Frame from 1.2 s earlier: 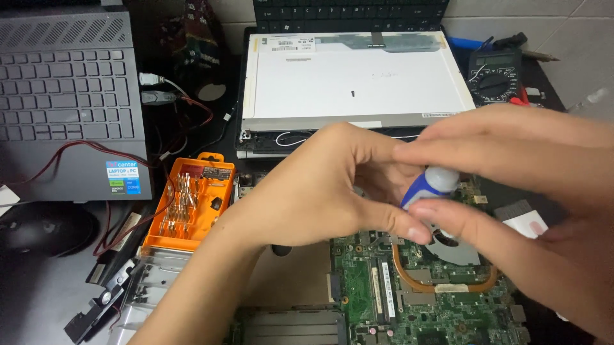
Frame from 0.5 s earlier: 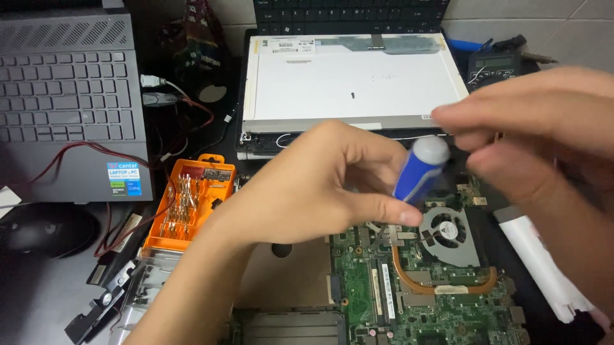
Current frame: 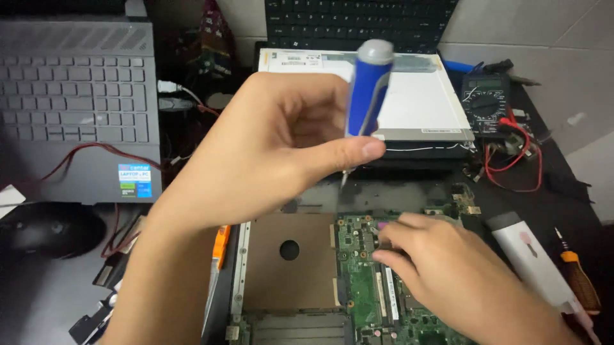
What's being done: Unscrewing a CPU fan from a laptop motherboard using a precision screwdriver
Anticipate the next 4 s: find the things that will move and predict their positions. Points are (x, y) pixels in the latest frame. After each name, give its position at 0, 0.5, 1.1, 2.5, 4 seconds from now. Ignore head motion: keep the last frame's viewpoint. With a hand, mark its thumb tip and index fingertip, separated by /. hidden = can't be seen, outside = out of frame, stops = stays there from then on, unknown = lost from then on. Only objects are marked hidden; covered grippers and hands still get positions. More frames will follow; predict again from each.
blue and grey precision screwdriver: (364, 108) (349, 99) (348, 99) (316, 74) (478, 176)
left hand: (387, 149)/(377, 146) (376, 142)/(382, 130) (377, 143)/(381, 137) (345, 114)/(351, 105) (489, 204)/(478, 204)
right hand: (379, 254)/(391, 256) (379, 257)/(382, 257) (384, 256)/(381, 260) (368, 113)/(375, 122) unknown

